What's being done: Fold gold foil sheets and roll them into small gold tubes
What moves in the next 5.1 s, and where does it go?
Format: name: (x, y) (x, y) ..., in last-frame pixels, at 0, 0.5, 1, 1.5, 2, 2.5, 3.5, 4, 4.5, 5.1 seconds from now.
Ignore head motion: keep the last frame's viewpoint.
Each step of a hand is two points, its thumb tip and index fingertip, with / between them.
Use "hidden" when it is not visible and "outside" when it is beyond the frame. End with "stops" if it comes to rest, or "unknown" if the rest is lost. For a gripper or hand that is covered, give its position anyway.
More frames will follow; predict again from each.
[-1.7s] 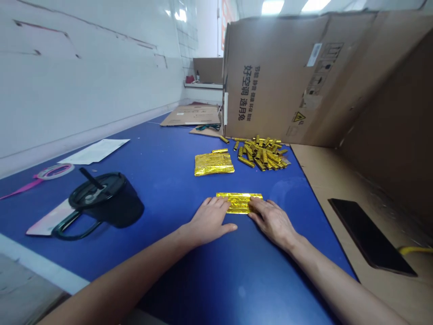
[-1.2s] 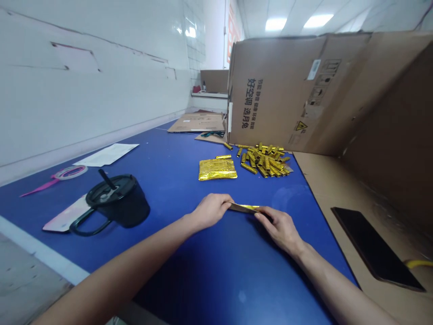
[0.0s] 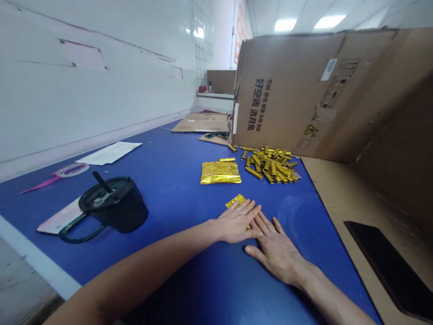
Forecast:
gold foil sheet with tan paper backing: (246, 213) (254, 218) (259, 217) (256, 220) (257, 227) (257, 226) (262, 236) (262, 217) (259, 212) (257, 211)
right hand: (245, 248)/(246, 217) (265, 224)/(262, 212) (249, 227)/(250, 206) unknown

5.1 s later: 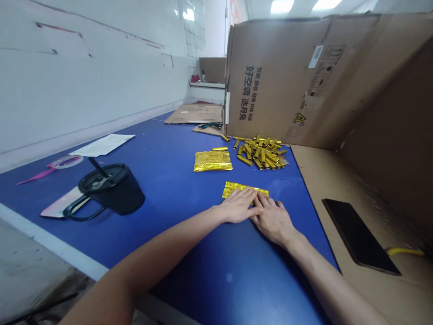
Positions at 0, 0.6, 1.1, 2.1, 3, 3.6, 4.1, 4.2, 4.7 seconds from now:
gold foil sheet with tan paper backing: (245, 193) (248, 195) (250, 197) (250, 202) (249, 201) (245, 198) (244, 202) (244, 203) (249, 203)
left hand: (265, 211)/(258, 192) (248, 212)/(243, 191) unknown
right hand: (251, 212)/(253, 196) (241, 213)/(244, 194) (258, 203)/(261, 191) (266, 203)/(264, 200) (267, 197)/(265, 191) (258, 208)/(256, 206) (256, 210)/(251, 204) (257, 209)/(251, 205) (262, 200)/(258, 202)

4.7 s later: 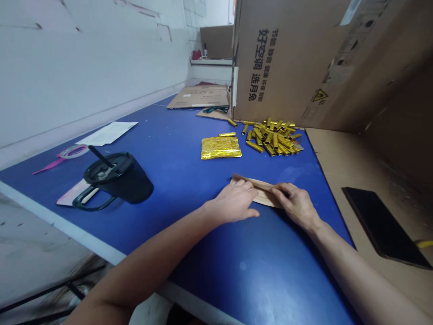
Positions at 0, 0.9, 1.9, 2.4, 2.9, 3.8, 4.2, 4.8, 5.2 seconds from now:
gold foil sheet with tan paper backing: (260, 191) (260, 190) (261, 183) (259, 182) (258, 182) (257, 181) (256, 183) (258, 196) (256, 194)
left hand: (260, 212)/(255, 198) (250, 201)/(251, 190) (240, 186)/(241, 184) (238, 187)/(238, 186) (237, 188)/(237, 184) (235, 188)/(235, 183) (240, 189)/(243, 190) (251, 196)/(247, 185) (250, 196)/(248, 181)
right hand: (275, 189)/(271, 191) (267, 208)/(267, 198) (277, 192)/(277, 195) (275, 191)/(277, 194) (276, 189)/(279, 189) (276, 189)/(279, 192) (275, 189)/(275, 193) (250, 222)/(257, 227) (244, 231)/(242, 214)

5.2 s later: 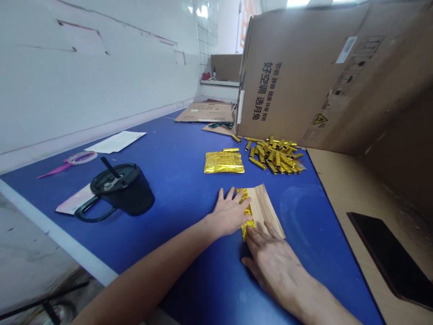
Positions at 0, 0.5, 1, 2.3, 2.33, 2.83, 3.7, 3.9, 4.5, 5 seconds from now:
gold foil sheet with tan paper backing: (258, 214) (258, 213) (257, 213) (258, 212) (258, 212) (259, 213) (260, 214) (260, 213) (260, 226) (261, 228)
right hand: (246, 254)/(243, 235) (234, 277)/(239, 232) (268, 243)/(266, 239) (243, 262)/(242, 230) (242, 262)/(242, 230) (234, 279)/(239, 237) (233, 280)/(241, 236) (233, 280)/(241, 234) (225, 317)/(233, 253) (250, 194)/(251, 190)

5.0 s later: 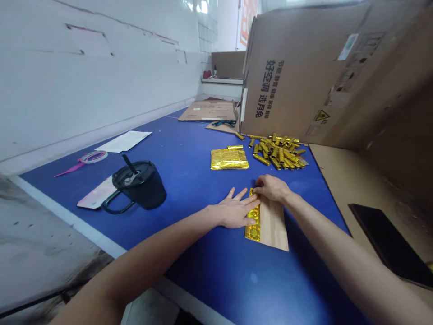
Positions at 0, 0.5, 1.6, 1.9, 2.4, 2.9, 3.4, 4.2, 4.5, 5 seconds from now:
gold foil sheet with tan paper backing: (267, 218) (268, 226) (263, 229) (260, 225) (261, 224) (256, 223) (257, 222) (254, 222) (258, 224) (258, 222)
left hand: (255, 222)/(262, 200) (252, 222)/(262, 215) (252, 221)/(257, 213) (252, 219)/(255, 209) (264, 246)/(259, 212) (265, 247)/(255, 208) (265, 247)/(255, 208) (266, 245)/(258, 210) (266, 247)/(254, 208) (276, 253)/(264, 207)
right hand: (255, 187)/(256, 184) (266, 196)/(269, 199) (272, 223)/(270, 209) (261, 240)/(267, 216) (263, 237)/(268, 213) (258, 240)/(255, 212) (263, 239)/(261, 212) (254, 232)/(255, 208) (264, 234)/(266, 209) (264, 234)/(265, 209)

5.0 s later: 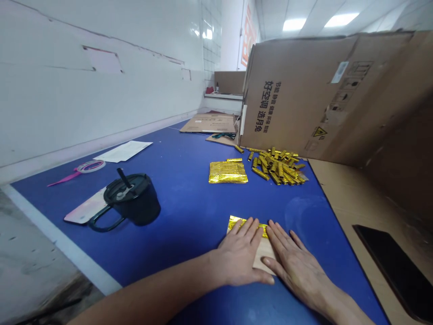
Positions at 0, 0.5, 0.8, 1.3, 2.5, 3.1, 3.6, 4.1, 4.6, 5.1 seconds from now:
left hand: (277, 284)/(264, 227) (257, 276)/(248, 226) (257, 277)/(252, 231) (265, 276)/(255, 229) (265, 280)/(259, 231) (265, 281)/(261, 231) (250, 271)/(256, 232) (252, 242)/(257, 238) (250, 237)/(252, 242) (246, 237)/(246, 238)
right hand: (264, 258)/(265, 229) (268, 259)/(269, 230) (264, 268)/(264, 235) (263, 272)/(262, 239) (283, 264)/(261, 240) (261, 262)/(261, 231) (277, 276)/(265, 235) (276, 247)/(265, 239) (275, 243)/(272, 246) (273, 246)/(275, 252)

